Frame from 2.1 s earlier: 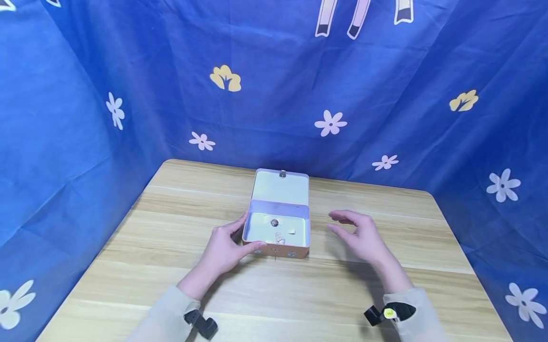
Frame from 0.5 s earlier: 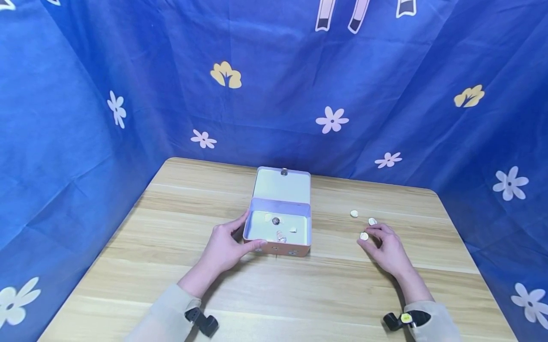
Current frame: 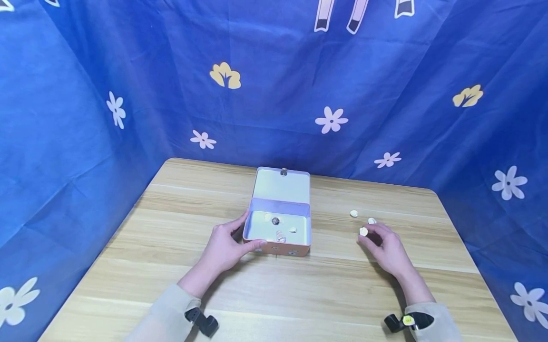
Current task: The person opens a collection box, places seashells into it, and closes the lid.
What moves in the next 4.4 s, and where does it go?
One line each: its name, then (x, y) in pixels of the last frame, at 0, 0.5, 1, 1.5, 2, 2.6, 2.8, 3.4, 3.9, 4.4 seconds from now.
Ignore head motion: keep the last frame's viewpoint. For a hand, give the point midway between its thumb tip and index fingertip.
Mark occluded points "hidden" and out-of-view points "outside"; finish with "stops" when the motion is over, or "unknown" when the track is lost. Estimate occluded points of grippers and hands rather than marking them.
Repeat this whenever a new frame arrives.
small white seashell: (363, 231) (356, 225) (336, 219) (314, 214) (292, 212) (278, 215) (277, 216) (271, 226) stops
right hand: (348, 233) (341, 226) (321, 220) (299, 214) (275, 214) (260, 218) (260, 218) (277, 212) (312, 208) (337, 209)

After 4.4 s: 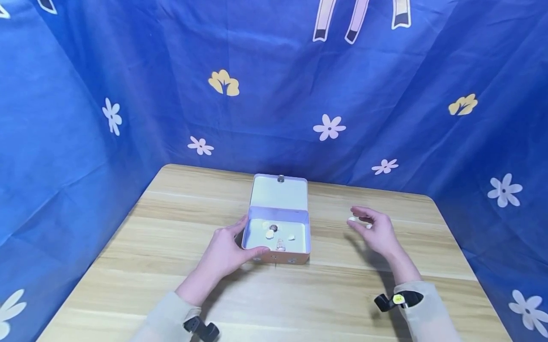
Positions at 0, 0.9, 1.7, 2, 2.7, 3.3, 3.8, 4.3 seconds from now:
small white seashell: (352, 219) (352, 220) (349, 216) (339, 215) (307, 218) (284, 224) (279, 227) (270, 244)
right hand: (336, 216) (337, 220) (333, 217) (323, 215) (291, 218) (268, 226) (262, 230) (261, 229)

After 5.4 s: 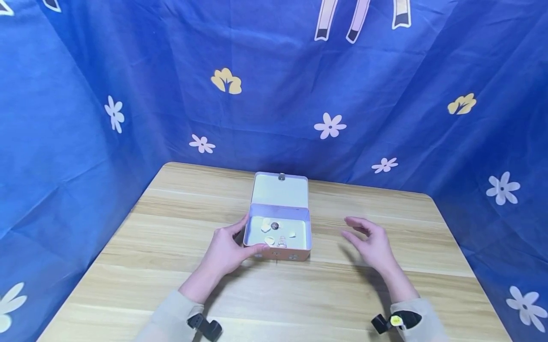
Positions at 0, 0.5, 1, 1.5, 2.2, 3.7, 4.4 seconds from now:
small white seashell: (369, 227) (369, 227) (370, 227) (370, 227) (365, 221) (300, 215) (278, 219)
right hand: (331, 227) (352, 229) (357, 227) (355, 226) (350, 221) (284, 215) (262, 221)

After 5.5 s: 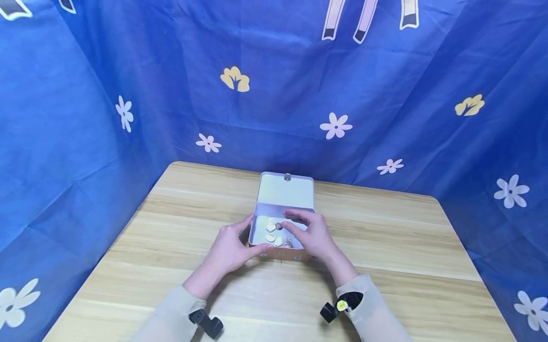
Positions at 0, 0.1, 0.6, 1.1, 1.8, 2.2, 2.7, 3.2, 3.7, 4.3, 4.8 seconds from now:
left hand: (248, 229) (248, 228) (246, 218) (244, 205) (242, 188) (243, 186) (250, 184) (252, 183) stops
right hand: (269, 219) (270, 218) (284, 216) (299, 209) (303, 200) (299, 198) stops

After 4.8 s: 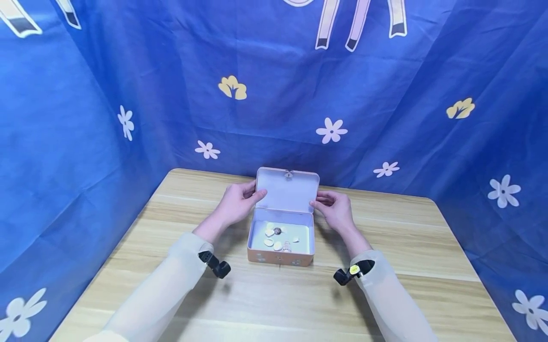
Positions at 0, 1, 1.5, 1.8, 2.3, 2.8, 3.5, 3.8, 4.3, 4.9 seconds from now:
pink tin box with hinged lid: (283, 218) (280, 219) (281, 222) (281, 224) (280, 228) stops
small silver key: hidden (281, 189) (281, 189) (281, 189) (281, 189) (279, 206) (277, 216) (278, 223) (278, 233) (276, 238)
left hand: (249, 185) (246, 185) (247, 188) (248, 189) (249, 197) (245, 197) (243, 200) (243, 205) (243, 212) (243, 216)
right hand: (298, 198) (297, 202) (300, 207) (302, 215) (280, 219) (266, 217) (264, 222) (264, 229) (263, 239) (262, 246)

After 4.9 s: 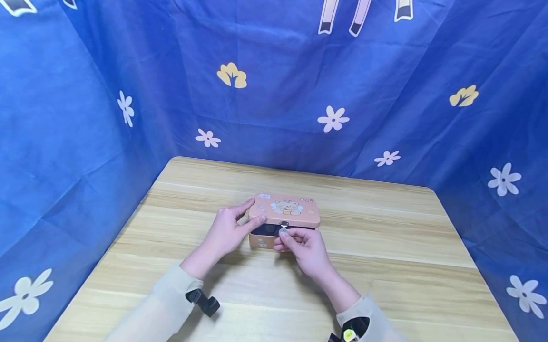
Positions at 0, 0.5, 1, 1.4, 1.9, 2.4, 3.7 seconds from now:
small silver key: (283, 231) (283, 236) (283, 241) stops
left hand: (246, 208) (244, 213) (244, 217) (244, 220) stops
right hand: (265, 237) (263, 243) (263, 249) stops

